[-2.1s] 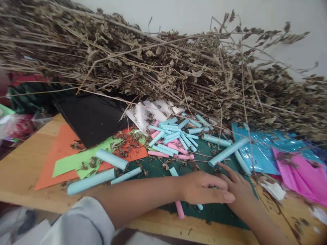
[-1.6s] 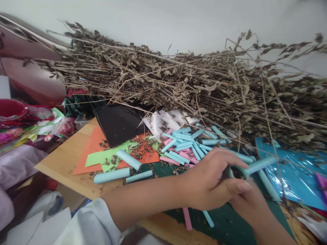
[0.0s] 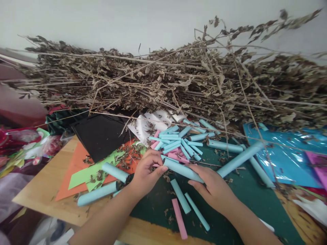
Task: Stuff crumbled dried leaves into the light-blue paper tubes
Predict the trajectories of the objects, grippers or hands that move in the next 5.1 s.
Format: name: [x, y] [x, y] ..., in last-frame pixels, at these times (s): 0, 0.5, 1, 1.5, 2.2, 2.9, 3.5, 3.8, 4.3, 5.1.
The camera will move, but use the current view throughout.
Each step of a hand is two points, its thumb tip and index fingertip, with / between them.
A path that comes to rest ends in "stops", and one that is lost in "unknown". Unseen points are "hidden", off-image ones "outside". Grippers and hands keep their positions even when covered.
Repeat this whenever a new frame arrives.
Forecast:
wide light-blue paper tube: [183, 170] [290, 164] [293, 151] outside [223, 146] [186, 168] [185, 176] [183, 175] [186, 179] [197, 197]
pinch of dried leaves: hidden hidden hidden hidden [185, 159] [186, 144] [192, 156] [193, 167] [194, 171] [201, 194]
left hand: [165, 166]/[161, 166] [183, 131]/[185, 131] [189, 128]/[189, 126] [189, 127]/[189, 124] [185, 159]/[184, 154] [188, 144]/[182, 137] [195, 161]/[191, 154] [189, 167]/[185, 160] [194, 172]/[191, 168] [197, 197]/[202, 200]
right hand: [192, 179]/[185, 167] [261, 177]/[252, 167] [276, 169]/[262, 161] outside/[309, 159] [229, 159]/[220, 153] [197, 181]/[191, 168] [186, 185]/[182, 179] [185, 185]/[181, 175] [189, 190]/[184, 178] [203, 207]/[193, 189]

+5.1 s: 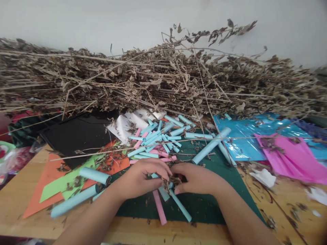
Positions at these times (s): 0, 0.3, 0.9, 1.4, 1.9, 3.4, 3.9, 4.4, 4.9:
wide light-blue paper tube: [172, 184] [177, 186] [172, 181] [172, 180] hidden hidden [171, 187] [162, 184] [170, 179]
thin white stick: [227, 195] [227, 195] [227, 195] [227, 195] [227, 195] [227, 195] [227, 195] [227, 195] [228, 171]
left hand: [166, 183]/[170, 185] [169, 185]/[175, 184] [170, 181]/[167, 175] [171, 177]/[165, 176] [176, 197]/[176, 183] [174, 191]/[177, 184] [178, 195]/[178, 181] [171, 182]/[176, 177] [173, 182]/[179, 171]
right hand: [176, 193]/[169, 179] [174, 180]/[173, 178] [178, 187]/[176, 175] [174, 178]/[176, 176] [176, 176]/[177, 174] [172, 183]/[171, 175] [180, 189]/[168, 175] [197, 181]/[194, 172] [229, 169]/[227, 168]

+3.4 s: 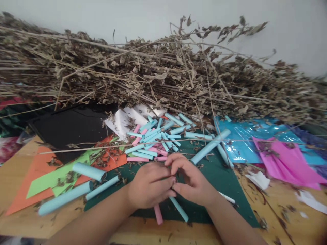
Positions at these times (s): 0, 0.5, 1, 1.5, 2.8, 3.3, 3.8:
wide light-blue paper tube: hidden [171, 187] [162, 184] [171, 179] [176, 193] [179, 195] [178, 190]
thin white stick: [226, 197] [226, 197] [226, 197] [232, 173] [211, 193] [230, 222] hidden
left hand: [175, 192]/[178, 184] [178, 196]/[179, 181] [172, 182]/[177, 178] [175, 182]/[181, 172] [188, 201]/[187, 200] [189, 202]/[183, 203] [192, 203]/[183, 197]
right hand: [173, 183]/[173, 175] [181, 189]/[170, 175] [196, 182]/[194, 172] [234, 171]/[232, 170] [225, 196]/[212, 216] [232, 196]/[205, 218] unknown

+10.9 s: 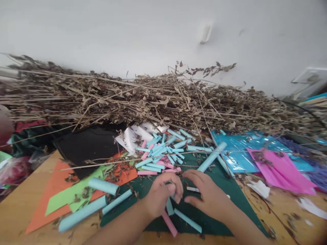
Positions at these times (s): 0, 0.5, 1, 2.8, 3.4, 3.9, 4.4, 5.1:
wide light-blue paper tube: [171, 190] [170, 176] [177, 178] stops
long leafy dried stalk: hidden hidden hidden hidden [118, 121] [105, 137] [69, 167] outside
left hand: [175, 184]/[178, 194] [160, 140]/[162, 137] [140, 117]/[135, 107] [40, 75]/[43, 78] unknown
right hand: [184, 197]/[180, 178] [177, 182]/[174, 173] [183, 167]/[182, 166] unknown

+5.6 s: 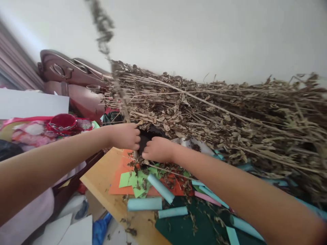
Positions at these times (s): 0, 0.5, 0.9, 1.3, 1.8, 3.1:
long leafy dried stalk: [117, 82] [113, 182] [71, 210] [8, 207] [247, 229] [208, 185]
left hand: [133, 146]/[131, 151] [126, 144]/[123, 153] [94, 179]/[91, 192] [148, 195]/[152, 195] outside outside
right hand: [149, 156]/[149, 157] [141, 136]/[143, 136] [148, 125]/[149, 124] [188, 189]/[169, 171] outside outside

